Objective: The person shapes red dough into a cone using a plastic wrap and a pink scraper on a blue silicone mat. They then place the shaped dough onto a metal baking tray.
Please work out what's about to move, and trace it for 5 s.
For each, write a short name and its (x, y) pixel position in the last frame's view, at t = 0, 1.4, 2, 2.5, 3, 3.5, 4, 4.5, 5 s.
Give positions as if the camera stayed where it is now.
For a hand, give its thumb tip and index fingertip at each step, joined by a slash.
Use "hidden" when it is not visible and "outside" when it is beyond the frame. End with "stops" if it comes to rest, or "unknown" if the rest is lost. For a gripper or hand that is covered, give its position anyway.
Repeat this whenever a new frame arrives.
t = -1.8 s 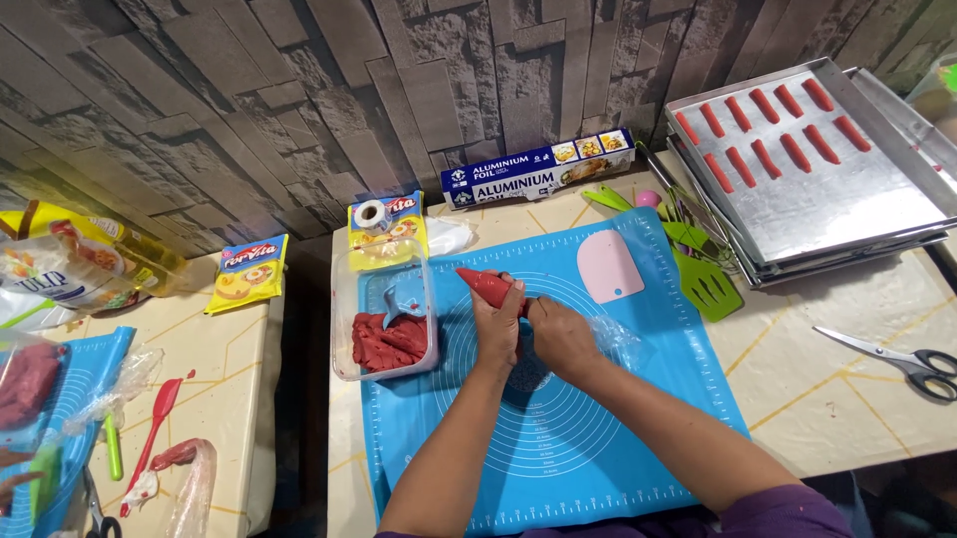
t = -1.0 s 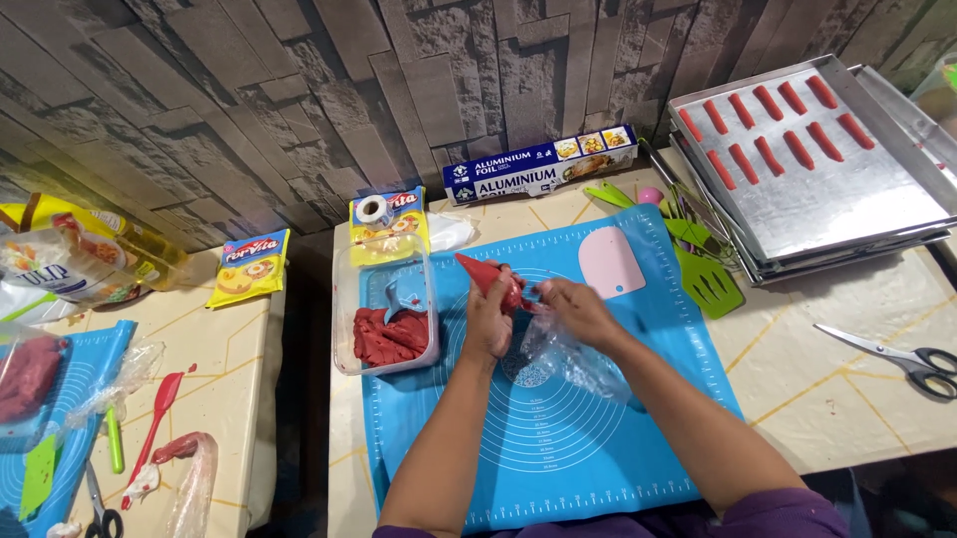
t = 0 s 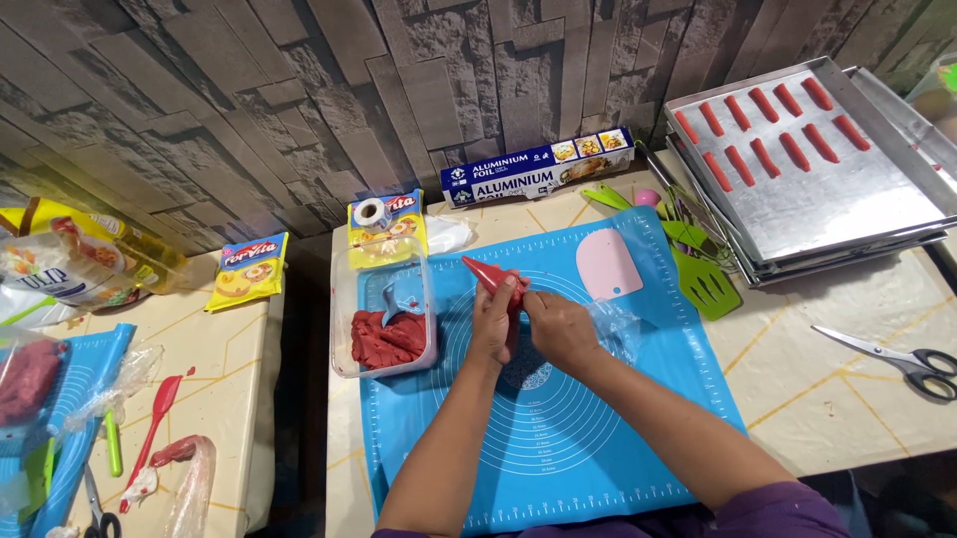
left hand: (511, 278)/(495, 266) (500, 275)/(502, 271) (504, 278)/(503, 255) (501, 279)/(508, 254) (498, 273)/(492, 268) (495, 276)/(489, 267) (496, 274)/(493, 255) (524, 287)/(493, 268) (528, 297)/(498, 272)
right hand: (527, 305)/(531, 309) (536, 296)/(511, 290) (534, 299)/(535, 300) (536, 284)/(533, 312) (536, 303)/(535, 311) (516, 297)/(520, 326) (530, 305)/(529, 307) (530, 307)/(519, 322) (521, 310)/(517, 329)

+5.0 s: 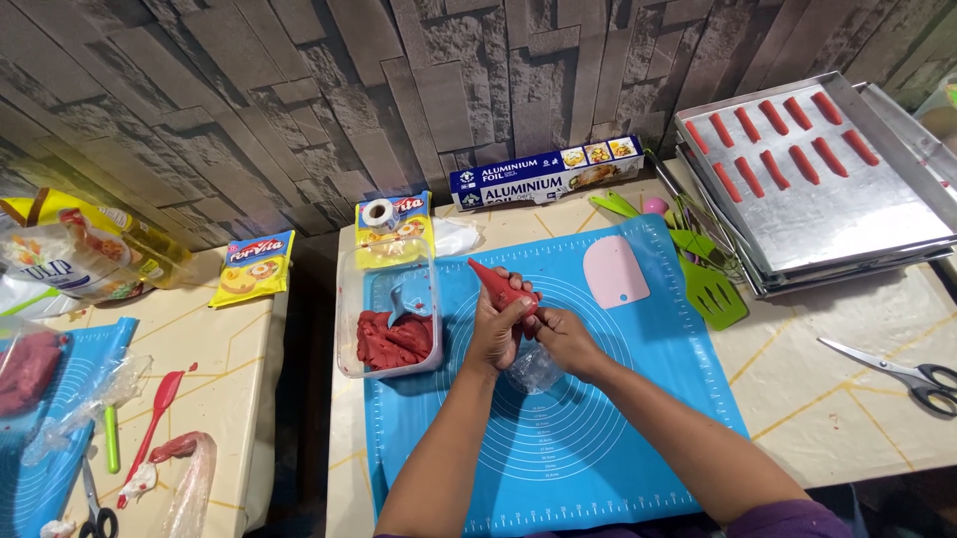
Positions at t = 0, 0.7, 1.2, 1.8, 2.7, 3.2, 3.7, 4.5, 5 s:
left hand: (536, 301)/(506, 275) (488, 275)/(498, 280) (492, 277)/(502, 264) (506, 278)/(489, 266) (515, 277)/(509, 264) (516, 284)/(502, 291) (496, 274)/(506, 272) (501, 279)/(490, 281) (527, 289)/(502, 279)
right hand: (527, 313)/(523, 332) (526, 320)/(521, 333) (530, 312)/(533, 322) (540, 322)/(525, 311) (536, 301)/(543, 301) (527, 306)/(535, 310) (530, 304)/(537, 301) (526, 316)/(529, 305) (534, 308)/(531, 320)

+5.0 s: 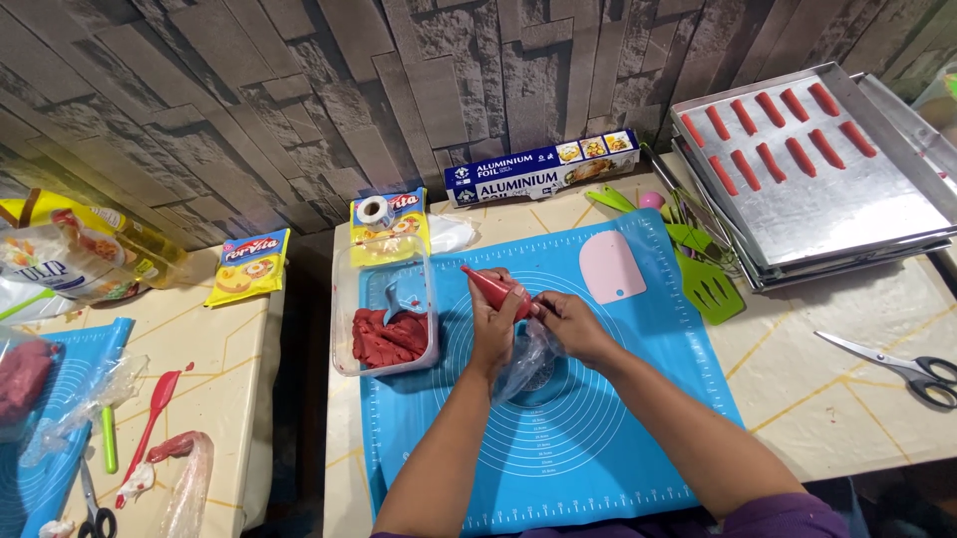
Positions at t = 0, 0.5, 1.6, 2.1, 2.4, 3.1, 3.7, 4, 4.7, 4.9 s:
piping bag of red dough: (499, 293) (510, 281) (533, 294) (564, 272) (599, 254) (591, 260) (611, 286) (742, 313) (777, 304) (777, 307)
left hand: (522, 285)/(497, 275) (525, 285)/(499, 257) (530, 294)/(537, 282) (551, 300)/(549, 262) (579, 324)/(577, 299) (568, 325)/(584, 312) (524, 304)/(541, 314) (559, 291)/(579, 290) (735, 171)/(696, 175) (739, 173)/(707, 163)
right hand: (530, 304)/(526, 317) (545, 285)/(535, 299) (569, 278)/(544, 267) (541, 279)/(555, 268) (573, 253)/(586, 251) (569, 262)/(579, 261) (581, 308)/(598, 275) (706, 334)/(719, 297) (758, 318)/(749, 292) (757, 325)/(748, 295)

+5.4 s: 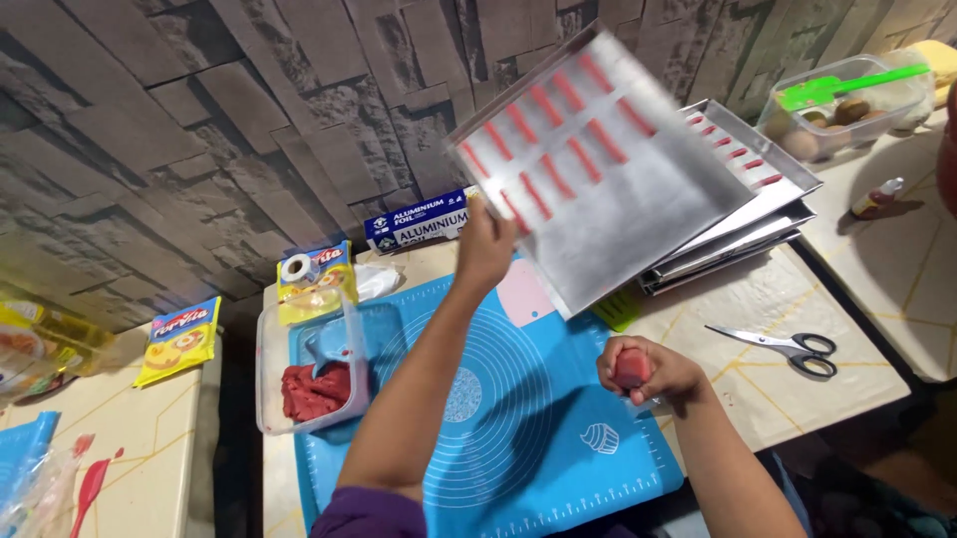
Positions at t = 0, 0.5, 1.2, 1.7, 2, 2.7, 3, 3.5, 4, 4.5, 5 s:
piping bag of red dough: (632, 368) (652, 338) (559, 255) (561, 225) (560, 258) (501, 328) (489, 362) (479, 387) (479, 388) (482, 392) (487, 400)
metal baking tray with two rows of dough strips: (601, 172) (488, 318) stops
left hand: (502, 217)/(494, 211) (411, 354)/(408, 357) (434, 355)/(419, 338) (543, 369)/(599, 396) (489, 338)/(500, 321) (398, 322)/(399, 312) (397, 324)/(397, 313) (407, 321)/(400, 311) stops
right hand: (632, 408)/(608, 375) (666, 360)/(631, 338) (582, 253)/(541, 250) (585, 235)/(538, 224) (571, 252)/(545, 258) (484, 347)/(497, 324) (480, 383)/(484, 351) (472, 402)/(478, 373) (474, 402)/(484, 381) (477, 405)/(486, 387) (484, 412)/(493, 393)

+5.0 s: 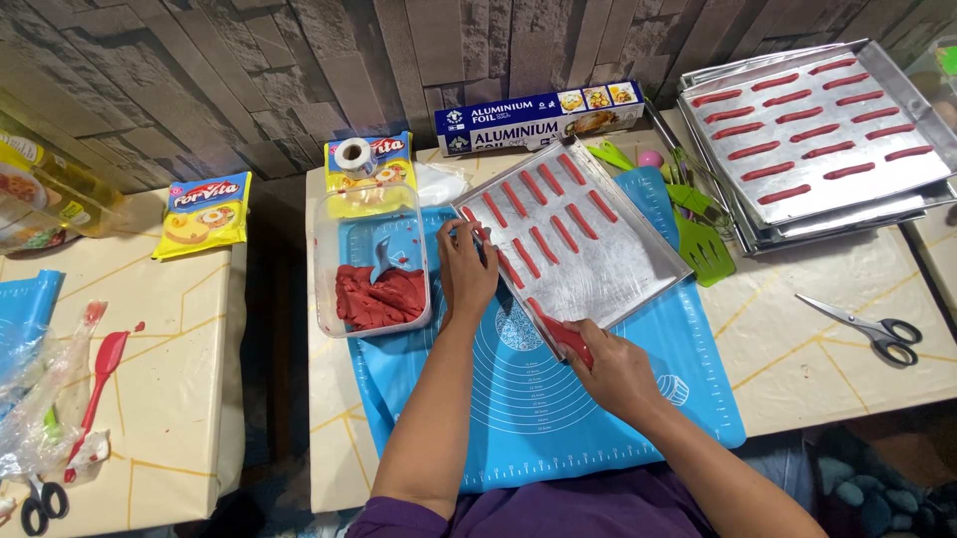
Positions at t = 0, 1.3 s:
piping bag of red dough: (567, 339) (582, 358)
right hand: (563, 351)/(574, 333) (578, 369)/(586, 345)

